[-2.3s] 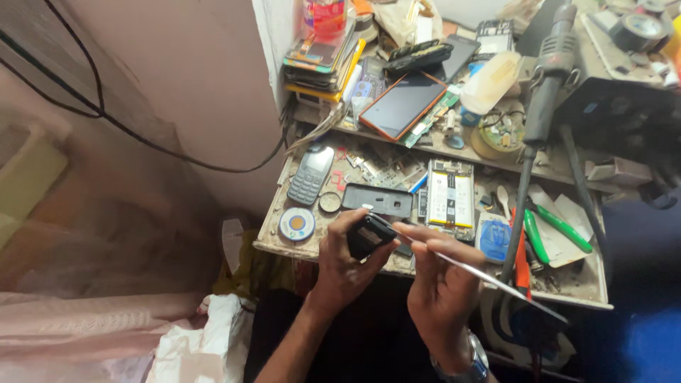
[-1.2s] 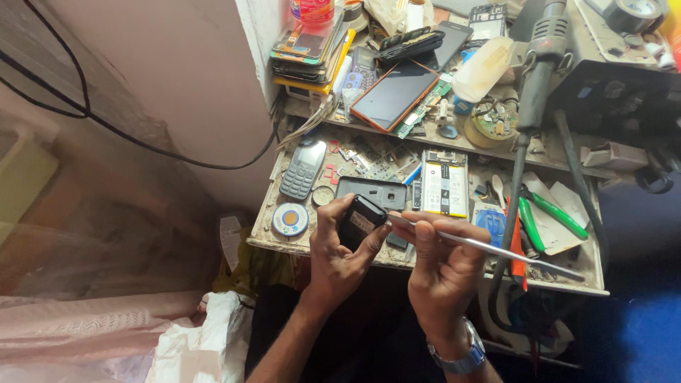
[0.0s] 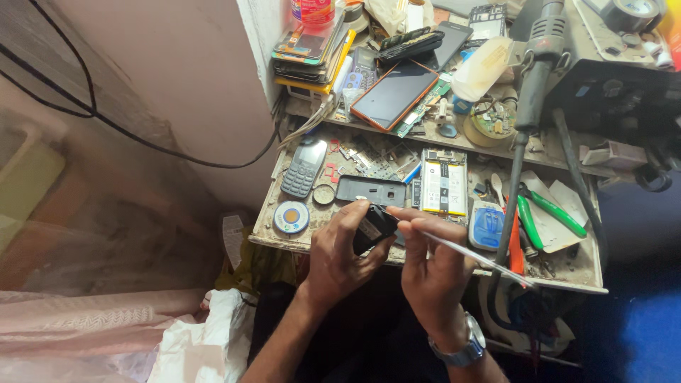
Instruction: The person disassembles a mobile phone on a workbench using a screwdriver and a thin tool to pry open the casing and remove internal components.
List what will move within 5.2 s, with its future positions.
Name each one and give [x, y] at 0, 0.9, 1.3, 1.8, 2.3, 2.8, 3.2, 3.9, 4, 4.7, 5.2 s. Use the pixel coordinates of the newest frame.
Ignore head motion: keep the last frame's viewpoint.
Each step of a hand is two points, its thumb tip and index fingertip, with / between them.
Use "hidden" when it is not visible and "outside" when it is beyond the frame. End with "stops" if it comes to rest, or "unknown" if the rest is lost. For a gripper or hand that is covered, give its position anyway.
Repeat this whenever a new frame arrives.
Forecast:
black mobile phone body: [373, 228] [379, 231] [379, 229] [378, 233] [378, 234] [385, 228] [380, 222] [383, 225] stops
thin metal pry tool: [464, 251] [487, 234] [482, 250] [481, 241] [470, 235] [482, 266] [486, 230] [474, 252] [475, 252] [472, 253] [460, 254]
left hand: [392, 238]/[363, 203] [397, 245]/[376, 204] [398, 243]/[375, 202] [399, 247]/[375, 204] [399, 250]/[377, 206] [400, 247]/[385, 198] [396, 238]/[382, 194] stops
right hand: [403, 228]/[419, 220] [424, 223]/[436, 216] [418, 228]/[434, 219] [428, 228]/[440, 221] [429, 225]/[439, 219] [425, 233]/[443, 228] [438, 216]/[445, 211] [420, 228]/[435, 220] [419, 226]/[436, 220] [418, 226]/[434, 220] [413, 225]/[427, 221]

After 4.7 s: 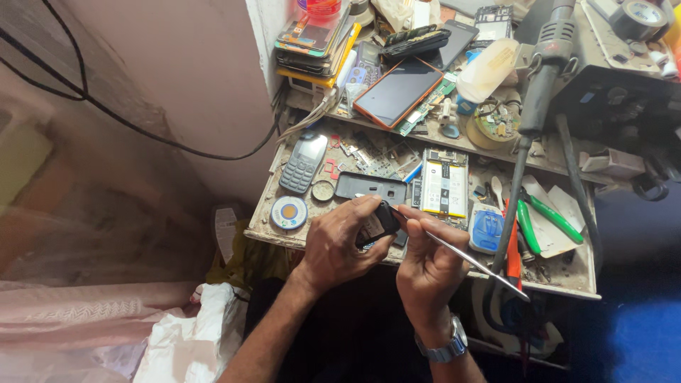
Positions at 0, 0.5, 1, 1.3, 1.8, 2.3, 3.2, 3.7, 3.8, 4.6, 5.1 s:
black mobile phone body: [377, 223] [378, 221] [376, 221] [373, 220] [373, 222] [375, 223] [380, 208] [363, 210] [361, 210] [376, 226] [379, 221]
thin metal pry tool: [461, 253] [449, 254] [462, 252] [470, 220] [458, 198] [456, 199] [461, 235] [504, 284] [504, 271] [397, 236] [381, 262]
left hand: [389, 237]/[377, 196] [391, 234]/[378, 194] [392, 235]/[378, 192] [389, 232]/[376, 191] [390, 233]/[378, 192] [390, 237]/[381, 195] [393, 235]/[391, 184] [373, 233]/[370, 187] [371, 233]/[368, 188] [380, 256]/[390, 207] [398, 259]/[361, 168]
right hand: [409, 225]/[425, 220] [404, 224]/[418, 220] [410, 221]/[426, 218] [423, 209]/[431, 204] [432, 195]/[425, 192] [432, 193]/[424, 191] [452, 233]/[483, 191] [481, 275]/[457, 267] [482, 264]/[460, 255] [371, 256]/[373, 204] [365, 233]/[377, 193]

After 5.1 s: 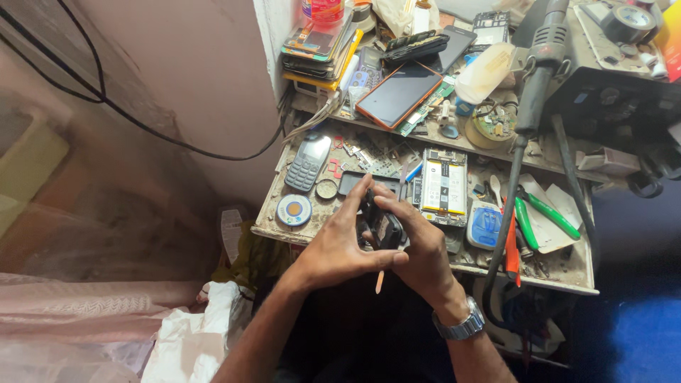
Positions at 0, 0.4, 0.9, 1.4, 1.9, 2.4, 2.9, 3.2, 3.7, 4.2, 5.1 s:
black mobile phone body: [382, 226] [379, 226] [373, 224] [367, 233] [367, 235] [364, 233] [364, 233] [362, 234] [359, 234] [360, 234] [361, 228]
thin metal pry tool: [384, 266] [384, 257] [499, 252] [479, 268] [479, 275] [467, 287] [454, 306] [465, 284] [485, 310] [430, 314] [468, 261]
left hand: [401, 263]/[364, 173] [395, 261]/[369, 176] [400, 250]/[362, 195] [391, 255]/[356, 211] [391, 256]/[354, 214] [389, 250]/[348, 214] [388, 253]/[344, 212] [388, 257]/[345, 212] [381, 257]/[348, 211] [384, 249]/[346, 213] [384, 241]/[342, 212]
right hand: [368, 237]/[380, 197] [367, 242]/[376, 199] [468, 239]/[454, 218] [431, 247]/[435, 243] [423, 248]/[427, 243] [411, 247]/[421, 247] [402, 259]/[415, 260] [408, 256]/[419, 254] [424, 270]/[438, 264] [389, 256]/[407, 260] [414, 236]/[418, 235]

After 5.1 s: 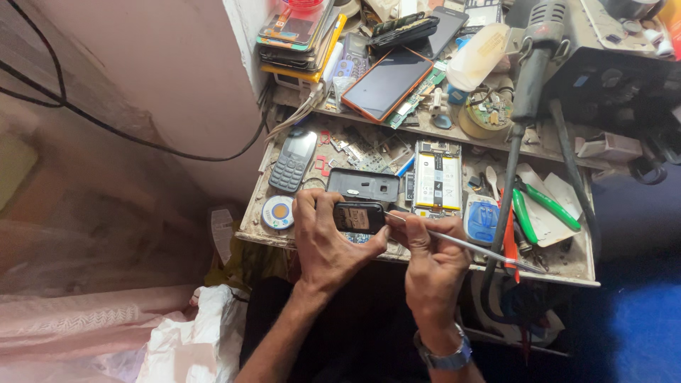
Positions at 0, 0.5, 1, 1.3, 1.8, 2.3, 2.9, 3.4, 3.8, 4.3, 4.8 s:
black mobile phone body: [359, 217] [352, 217] [351, 219] [351, 218] [353, 222] [362, 222] [366, 227] [379, 228] stops
thin metal pry tool: [465, 245] [444, 273] [453, 238] [450, 262] [468, 280] [435, 291] [470, 239] [448, 242] [475, 245] [479, 258] [461, 271]
left hand: [381, 229]/[338, 201] [379, 229]/[335, 198] [376, 237]/[340, 198] [377, 237]/[349, 196] [379, 245]/[359, 199] [386, 242]/[356, 204] [390, 245]/[352, 179] [412, 259]/[367, 170] [398, 252]/[359, 163] [399, 253]/[366, 165] [406, 251]/[372, 163]
right hand: [411, 222]/[415, 222] [391, 230]/[402, 234] [405, 226]/[407, 227] [390, 239]/[399, 237] [402, 245]/[414, 239] [384, 240]/[401, 239] [407, 231]/[414, 229] [387, 222]/[397, 221] [412, 230]/[419, 226] [411, 235]/[425, 234] [398, 235]/[415, 230]

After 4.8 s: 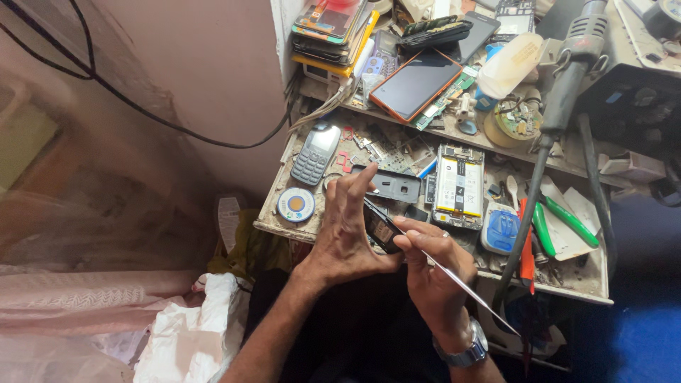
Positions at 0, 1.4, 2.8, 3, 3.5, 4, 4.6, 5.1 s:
thin metal pry tool: [455, 279] [448, 248] [443, 248] [434, 248] [491, 250] [477, 262] [479, 259] [459, 268]
left hand: [402, 254]/[375, 164] [400, 254]/[360, 163] [403, 265]/[372, 171] [404, 263]/[373, 172] [400, 263]/[364, 162] [402, 259]/[372, 168] [402, 258]/[374, 168] [399, 252]/[364, 161]
right hand: [396, 238]/[412, 234] [389, 221]/[400, 219] [385, 220]/[395, 216] [379, 217]/[389, 212] [436, 230]/[436, 230] [410, 232]/[413, 227] [410, 232]/[416, 228] [395, 233]/[406, 226]

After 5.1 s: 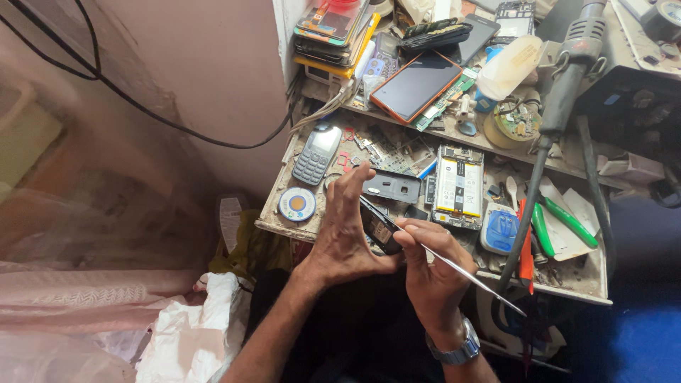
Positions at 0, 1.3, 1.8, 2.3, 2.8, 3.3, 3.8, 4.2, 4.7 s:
black mobile phone body: [379, 227] [379, 228] [375, 228] [376, 226] [377, 225] [380, 227] [384, 231] [390, 216] [383, 217]
thin metal pry tool: [460, 270] [451, 261] [424, 267] [436, 231] [450, 211] [454, 201] [441, 197] [466, 204] [455, 216]
left hand: [400, 254]/[365, 163] [402, 258]/[369, 164] [402, 251]/[366, 166] [401, 254]/[365, 172] [394, 255]/[363, 170] [398, 261]/[363, 164] [396, 269]/[367, 163] [403, 260]/[369, 164] [403, 259]/[373, 164]
right hand: [396, 235]/[407, 228] [391, 228]/[400, 220] [374, 225]/[387, 220] [383, 212]/[389, 207] [389, 204]/[389, 200] [392, 201]/[391, 201] [385, 203]/[388, 196] [406, 196]/[408, 194] [399, 203]/[403, 200]

